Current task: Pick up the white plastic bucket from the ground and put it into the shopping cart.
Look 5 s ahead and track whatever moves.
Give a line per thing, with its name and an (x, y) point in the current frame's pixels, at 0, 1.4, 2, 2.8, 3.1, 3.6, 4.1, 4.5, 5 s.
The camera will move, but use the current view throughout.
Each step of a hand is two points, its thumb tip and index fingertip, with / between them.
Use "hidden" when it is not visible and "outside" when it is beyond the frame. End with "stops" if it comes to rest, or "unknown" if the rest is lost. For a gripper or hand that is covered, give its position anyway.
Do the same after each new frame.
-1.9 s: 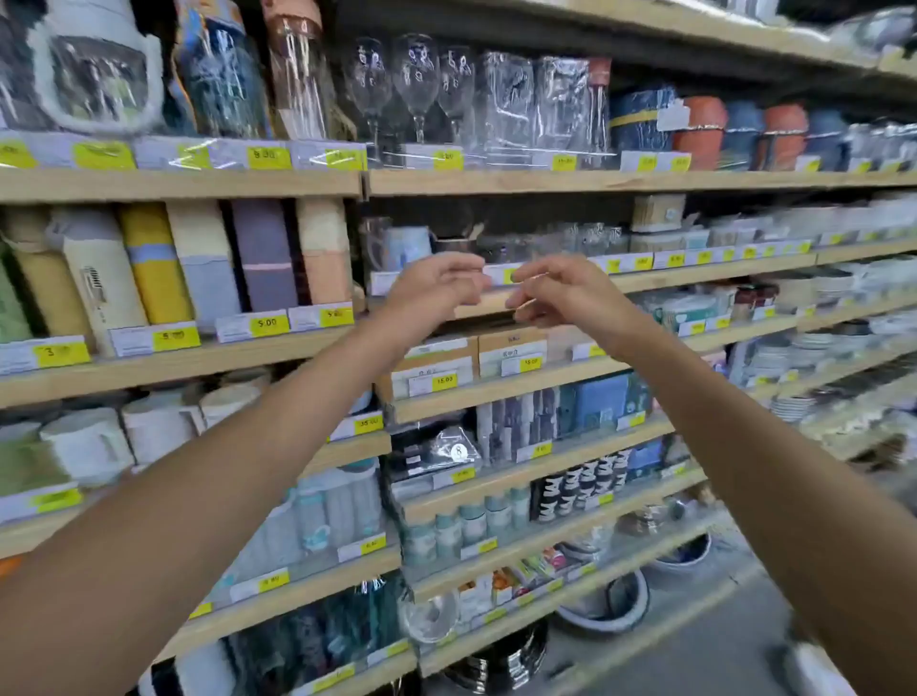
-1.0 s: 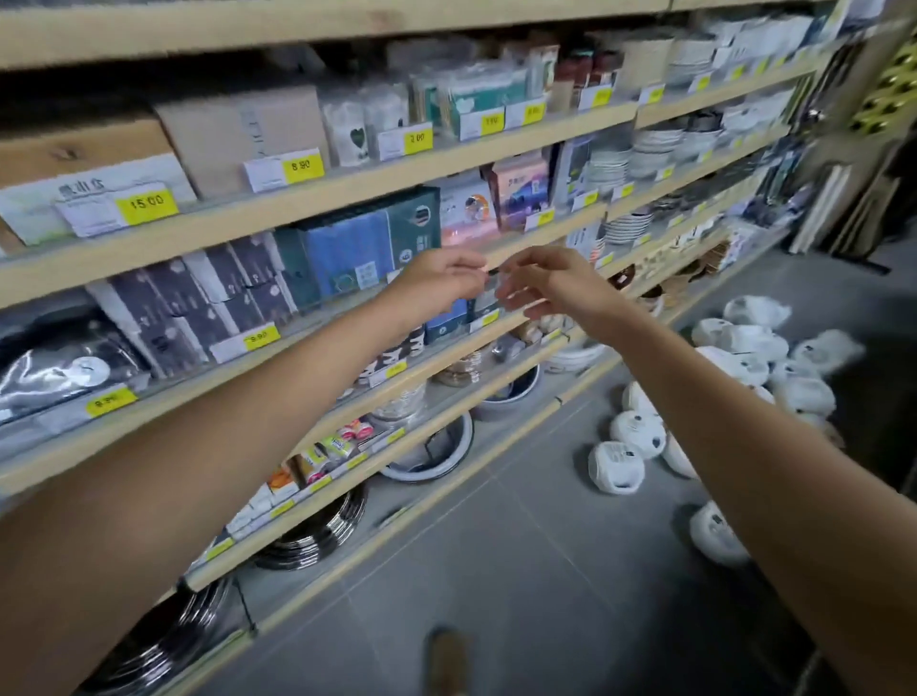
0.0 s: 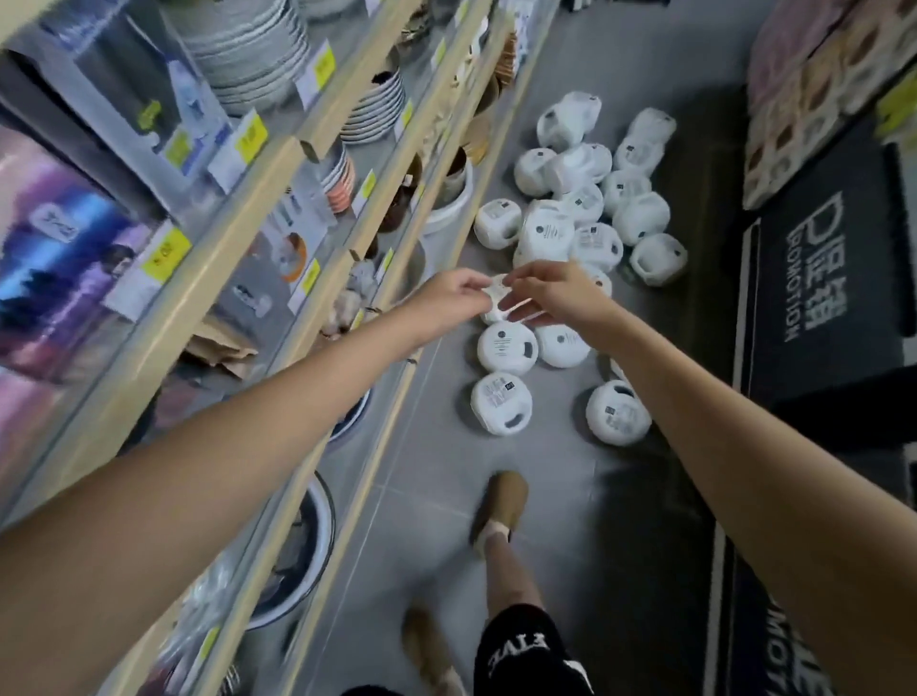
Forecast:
white plastic bucket with handle: (502, 403) (503, 399) (506, 381) (515, 247) (525, 256) (514, 459) outside outside hidden
left hand: (490, 299)/(492, 278) (501, 383)/(485, 382) (498, 363)/(488, 368) (499, 215)/(484, 232) (495, 220)/(473, 235) (444, 429)/(435, 433) outside unknown
right hand: (517, 285)/(504, 289) (513, 387)/(525, 395) (518, 367)/(525, 371) (535, 221)/(533, 239) (546, 214)/(543, 221) (504, 402)/(486, 378) outside outside unknown

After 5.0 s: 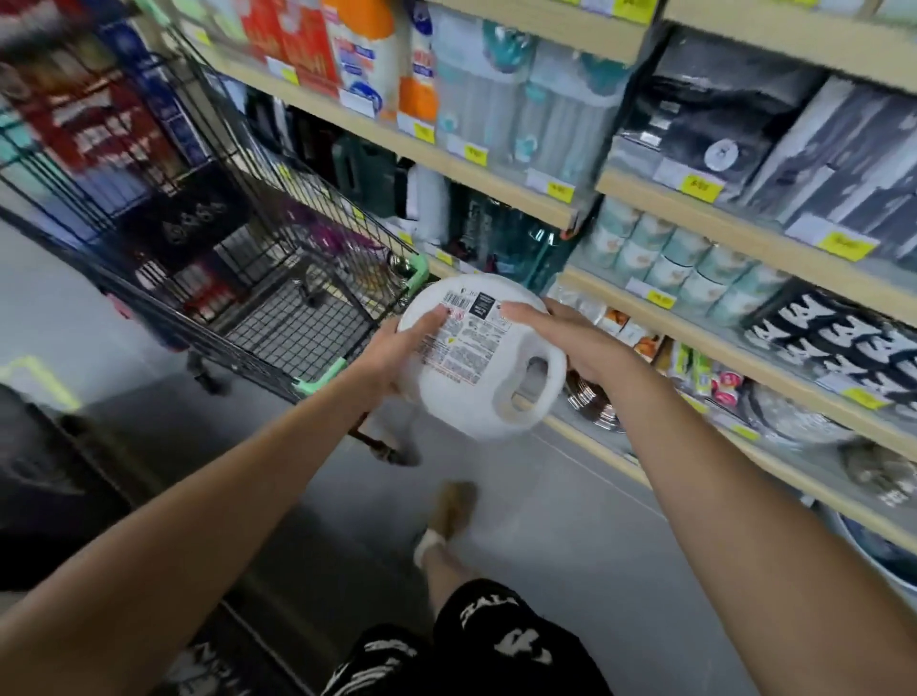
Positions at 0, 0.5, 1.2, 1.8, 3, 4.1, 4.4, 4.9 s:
white plastic bucket with handle: (480, 356) (345, 286) (301, 279) (310, 275) (311, 268) (318, 266) stops
left hand: (448, 303)/(423, 324) (286, 225)/(288, 253) (251, 201)/(262, 225) (274, 222)/(269, 228) (277, 241)/(267, 233) (318, 233)/(309, 216) (418, 261)/(422, 243) (724, 398)/(736, 375)
right hand: (495, 305)/(502, 307) (326, 208)/(345, 214) (277, 226)/(305, 225) (272, 250)/(298, 225) (282, 262)/(296, 235) (323, 241)/(345, 218) (431, 266)/(453, 251) (739, 455)/(749, 443)

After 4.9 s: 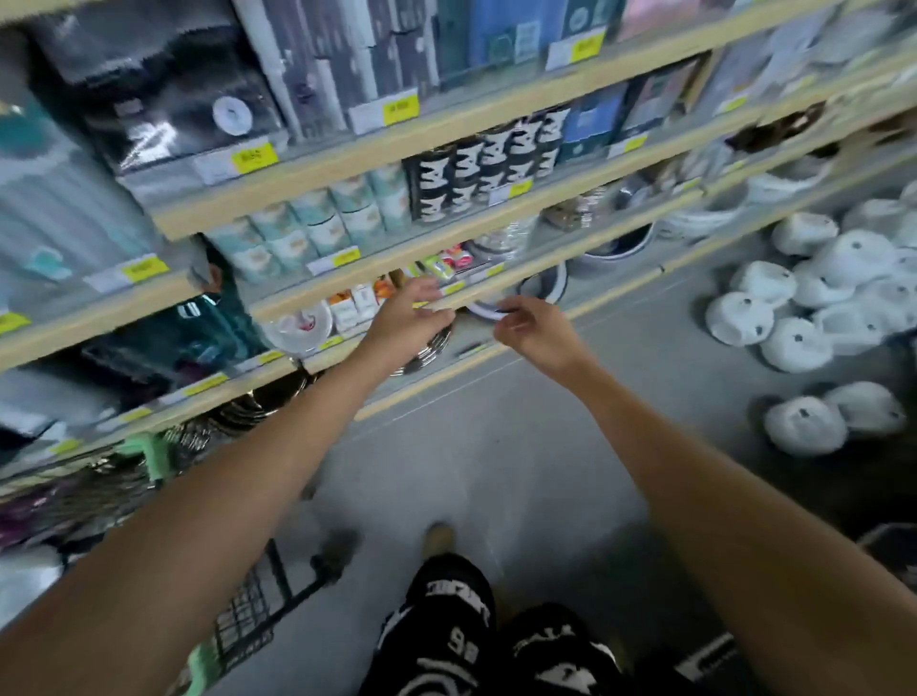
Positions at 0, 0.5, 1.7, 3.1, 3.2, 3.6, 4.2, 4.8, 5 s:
white plastic bucket with handle: (804, 426) (804, 426) (804, 426) (788, 426) (785, 428) (791, 418) (897, 309) outside (849, 206)
left hand: (451, 313)/(441, 284) (711, 220)/(703, 210) outside (800, 416)/(766, 397) (800, 416)/(766, 400) (800, 403)/(771, 393) (900, 290)/(860, 282) outside/(853, 169) (839, 191)/(765, 181)
right hand: (501, 335)/(498, 318) (734, 255)/(733, 247) outside (800, 416)/(815, 442) (797, 420)/(814, 445) (801, 417)/(817, 424) outside outside (876, 173)/(838, 126)

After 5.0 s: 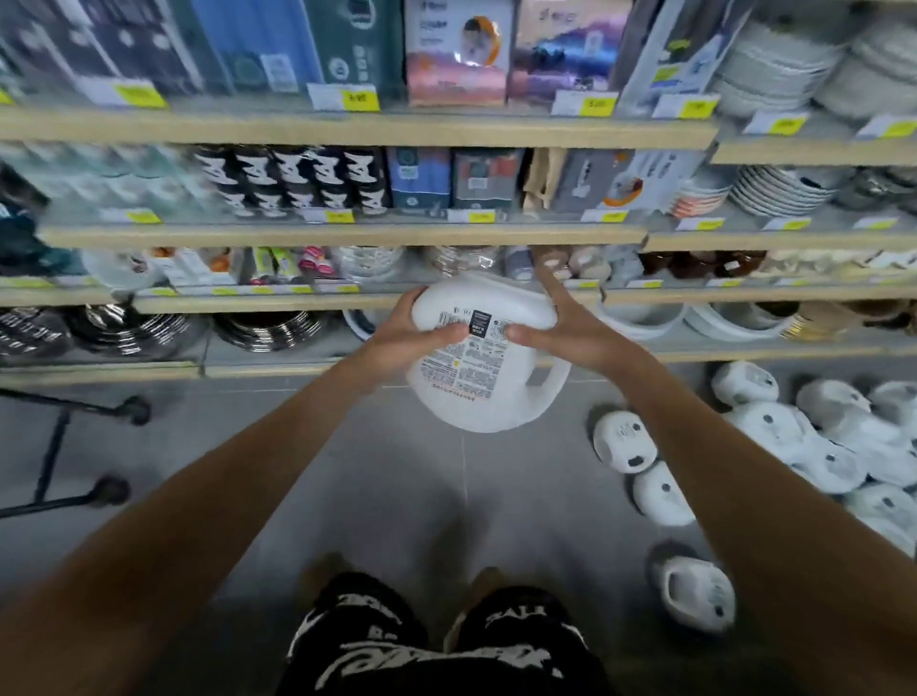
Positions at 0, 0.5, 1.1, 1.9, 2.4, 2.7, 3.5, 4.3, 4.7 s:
white plastic bucket with handle: (487, 352) (67, 355) outside outside outside outside outside outside outside
left hand: (467, 331)/(440, 294) outside outside outside outside outside outside outside outside
right hand: (504, 328)/(534, 268) (44, 316)/(90, 269) outside outside outside outside outside outside outside/(25, 313)

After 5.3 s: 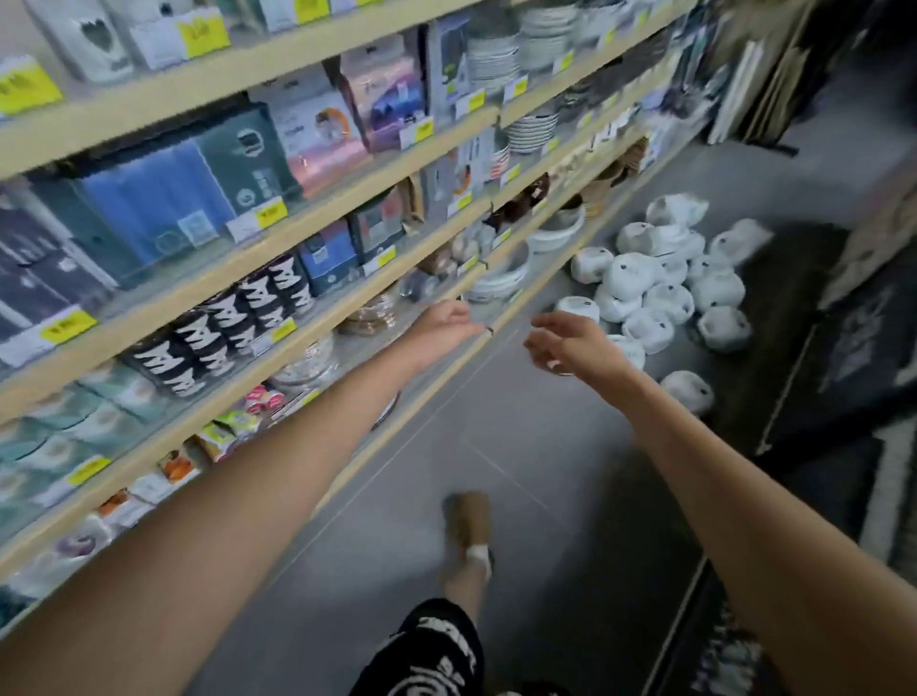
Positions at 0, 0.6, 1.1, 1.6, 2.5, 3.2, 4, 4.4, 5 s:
white plastic bucket with handle: (566, 356) (566, 356) (566, 356) (566, 356) (565, 359) (577, 335) (612, 237) (584, 226) (534, 332)
left hand: (484, 321)/(473, 305) (628, 194)/(622, 194) (666, 195)/(660, 197) (617, 250)/(602, 264) (562, 339)/(551, 340) (576, 308)/(560, 312) (613, 207)/(579, 215) (591, 192)/(541, 213) (546, 311)/(492, 341)
right hand: (532, 335)/(528, 328) (650, 222)/(653, 220) (676, 210)/(677, 216) (623, 262)/(623, 266) (568, 337)/(589, 344) (583, 312)/(596, 318) (628, 200)/(622, 207) (607, 187)/(584, 180) (557, 298)/(516, 260)

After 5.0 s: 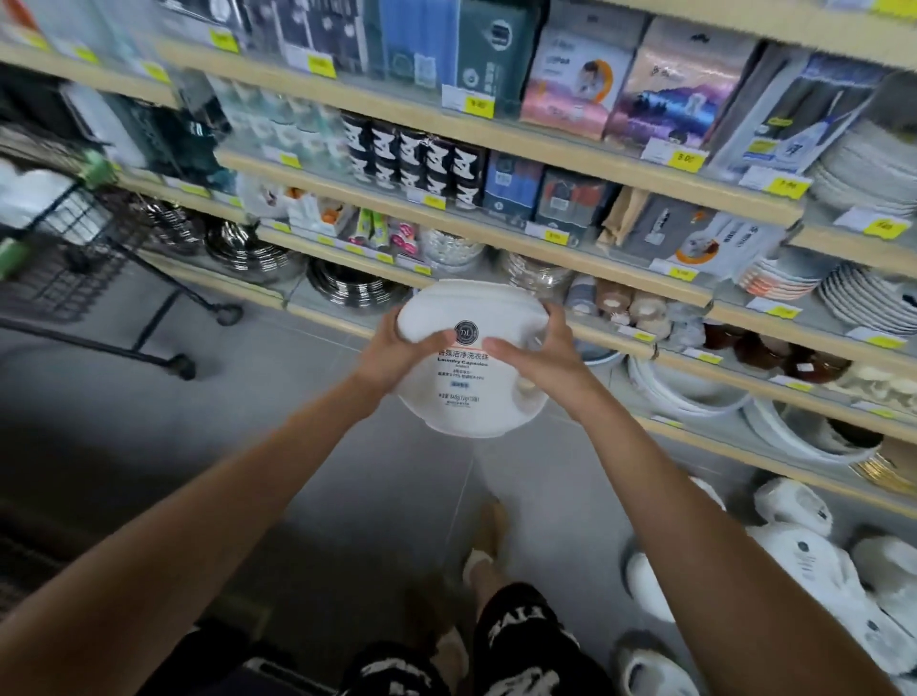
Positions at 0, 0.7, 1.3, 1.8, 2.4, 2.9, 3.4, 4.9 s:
white plastic bucket with handle: (471, 357) (167, 200) outside outside outside outside (18, 194) outside
left hand: (455, 332)/(416, 306) (140, 184)/(109, 190) outside outside outside outside (50, 218)/(49, 235) (115, 154)/(122, 159)
right hand: (483, 340)/(534, 298) (181, 180)/(217, 143) outside outside outside (17, 187)/(11, 164) (82, 224)/(67, 197) (145, 187)/(166, 184)

